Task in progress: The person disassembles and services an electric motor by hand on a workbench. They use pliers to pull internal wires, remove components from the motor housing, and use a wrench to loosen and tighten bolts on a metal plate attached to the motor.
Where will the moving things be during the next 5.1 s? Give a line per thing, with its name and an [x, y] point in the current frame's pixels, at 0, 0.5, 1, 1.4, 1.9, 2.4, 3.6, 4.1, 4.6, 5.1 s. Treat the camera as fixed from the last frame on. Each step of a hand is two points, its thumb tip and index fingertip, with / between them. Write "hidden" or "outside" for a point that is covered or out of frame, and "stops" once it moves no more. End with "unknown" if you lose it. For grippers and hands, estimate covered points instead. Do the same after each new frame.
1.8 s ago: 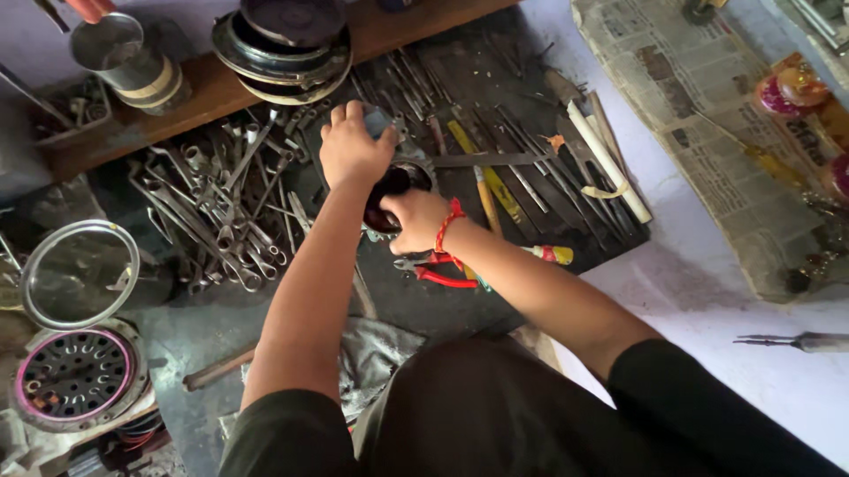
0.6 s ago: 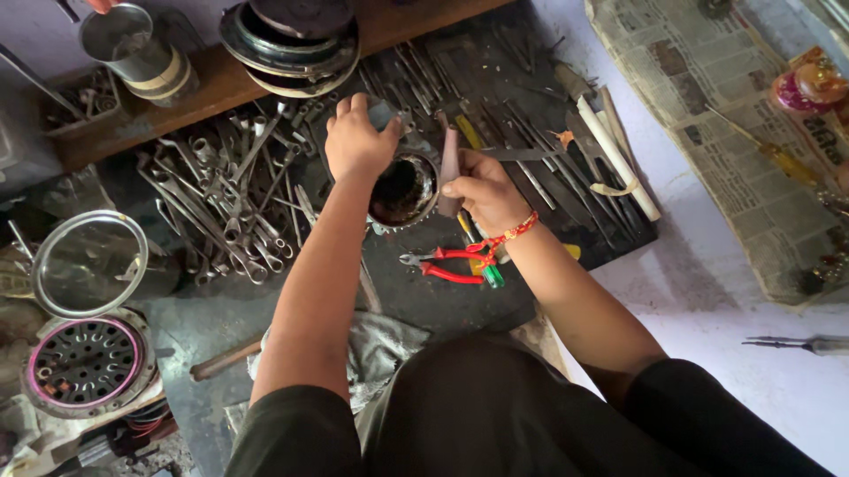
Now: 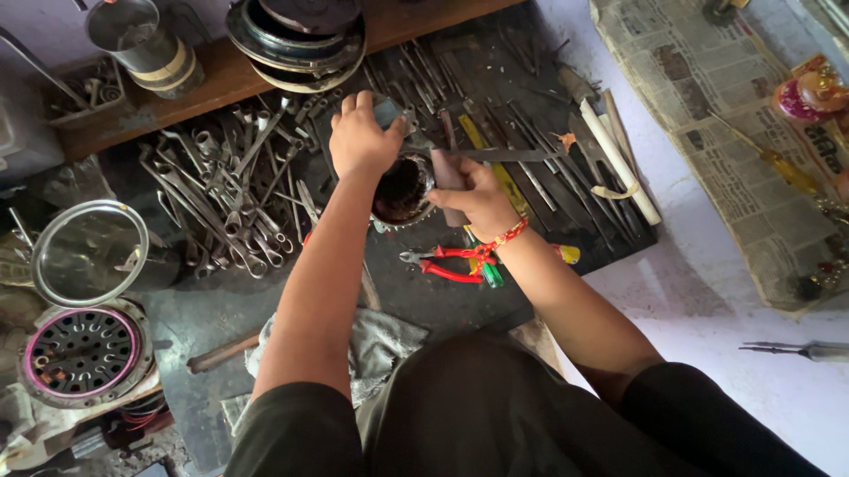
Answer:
folded reddish-brown sandpaper piece: [448, 186] [433, 189] [454, 188] [448, 186] [431, 185] [422, 198] hidden hidden hidden hidden
right hand: [434, 198]/[432, 166] [435, 174]/[424, 171] [446, 163]/[443, 141] [444, 160]/[447, 152] [427, 178]/[433, 155] [421, 192]/[421, 176] [403, 244]/[390, 197] [402, 234]/[396, 215] [402, 244]/[394, 217] [402, 249]/[395, 218]

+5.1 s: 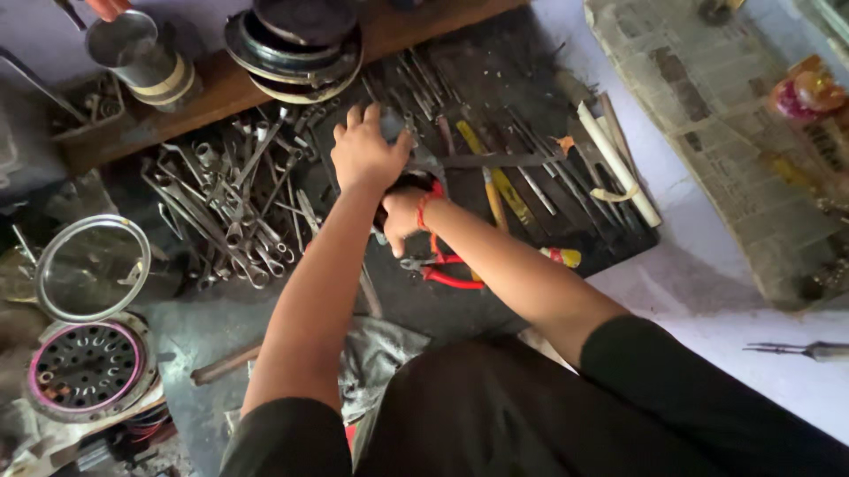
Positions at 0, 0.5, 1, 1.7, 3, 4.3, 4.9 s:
right hand: [402, 253]/[395, 222] [390, 231]/[370, 208] [410, 252]/[402, 230] [427, 238]/[416, 226] [408, 250]/[401, 220] [399, 250]/[396, 222] [414, 251]/[403, 225]

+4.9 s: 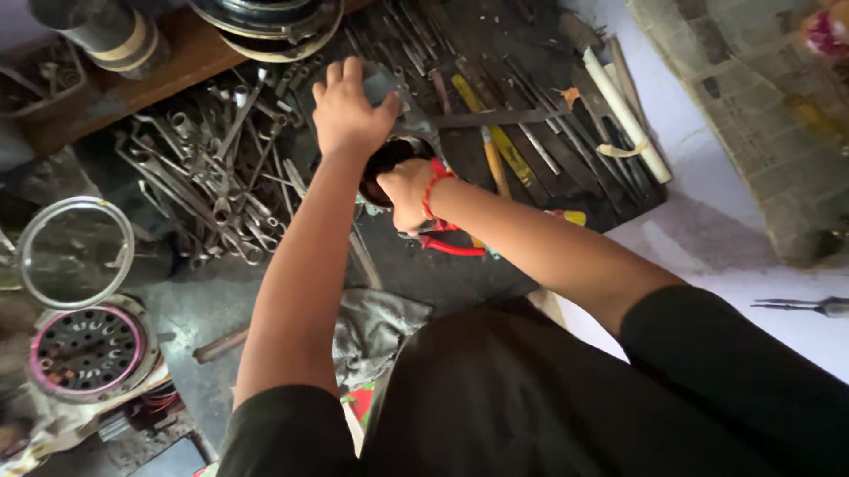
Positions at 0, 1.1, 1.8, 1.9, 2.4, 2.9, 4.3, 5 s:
folded reddish-brown sandpaper piece: hidden [401, 164] [398, 99] hidden hidden hidden hidden hidden
left hand: [396, 100]/[366, 69] [388, 91]/[360, 69] [388, 97]/[362, 73] [385, 95]/[363, 75] [426, 186]/[427, 177] [425, 159]/[412, 153] [427, 155]/[417, 156] [423, 160]/[410, 151]
right hand: [411, 225]/[398, 197] [414, 179]/[401, 153] [415, 105]/[406, 97] [398, 61]/[391, 46] [363, 70]/[361, 61] stops

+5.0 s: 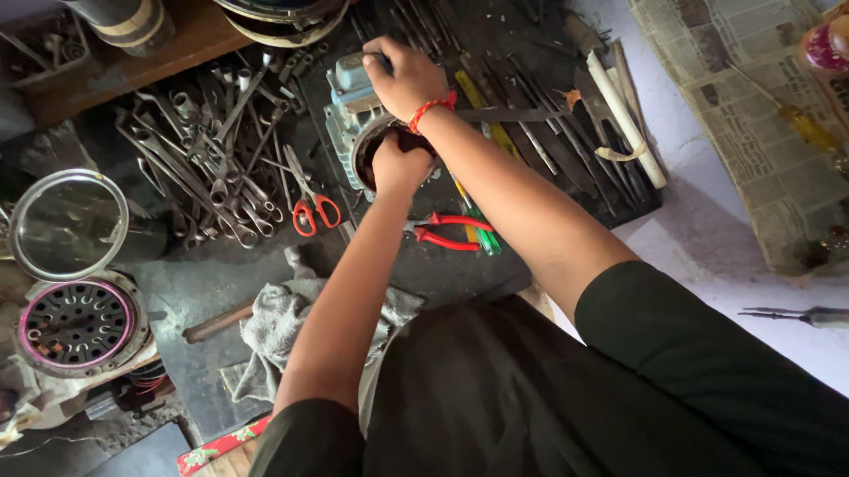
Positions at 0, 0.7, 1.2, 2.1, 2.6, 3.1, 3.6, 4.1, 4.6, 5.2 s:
left hand: [423, 151]/[410, 142] [432, 169]/[413, 150] [426, 187]/[415, 172] [408, 139]/[412, 143] [399, 136]/[403, 135] [404, 141]/[397, 139] [403, 141]/[401, 142] [406, 135]/[406, 137] [405, 144]/[400, 142] [407, 148]/[407, 146]

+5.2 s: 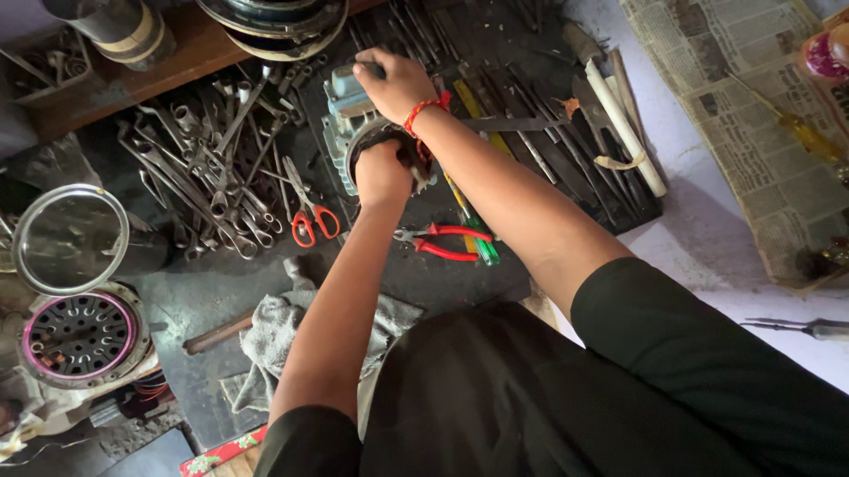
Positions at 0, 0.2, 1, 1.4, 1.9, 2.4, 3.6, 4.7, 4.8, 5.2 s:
left hand: [404, 154]/[404, 152] [403, 150]/[404, 149] [426, 153]/[408, 161] [420, 159]/[399, 154] [420, 159]/[409, 153] [422, 168]/[426, 156] [397, 165]/[396, 144] [432, 230]/[409, 181] [434, 222]/[407, 172] [438, 234]/[411, 193]
right hand: [356, 69]/[359, 58] [356, 70]/[358, 59] [357, 71]/[359, 58] [360, 71]/[361, 59] [358, 70]/[361, 60] [360, 82]/[362, 64] [359, 88]/[358, 67] [362, 79]/[363, 60] [361, 81]/[362, 61] [356, 76]/[357, 57]

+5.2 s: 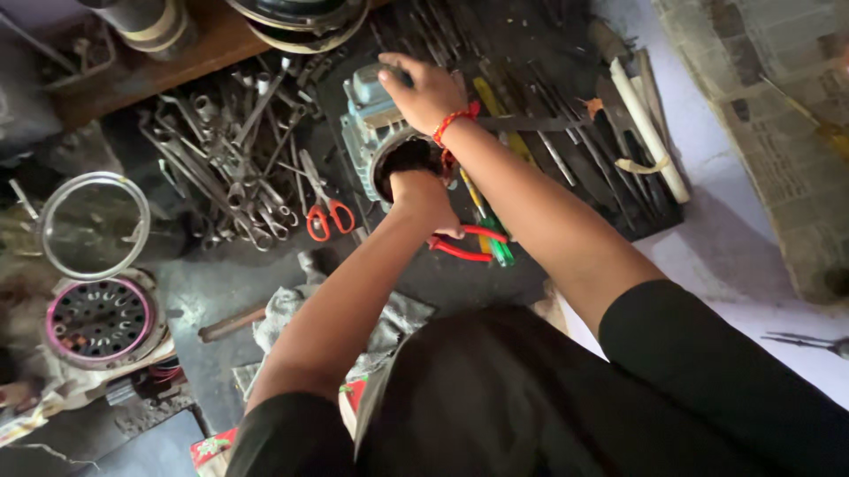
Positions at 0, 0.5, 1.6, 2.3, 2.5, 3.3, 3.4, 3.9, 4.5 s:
left hand: [456, 236]/[430, 194] [449, 222]/[429, 180] [431, 219]/[428, 176] [431, 183]/[430, 174] [434, 191]/[427, 173] [448, 241]/[439, 187] [444, 237]/[438, 185] [439, 221]/[429, 175] [470, 167]/[433, 157]

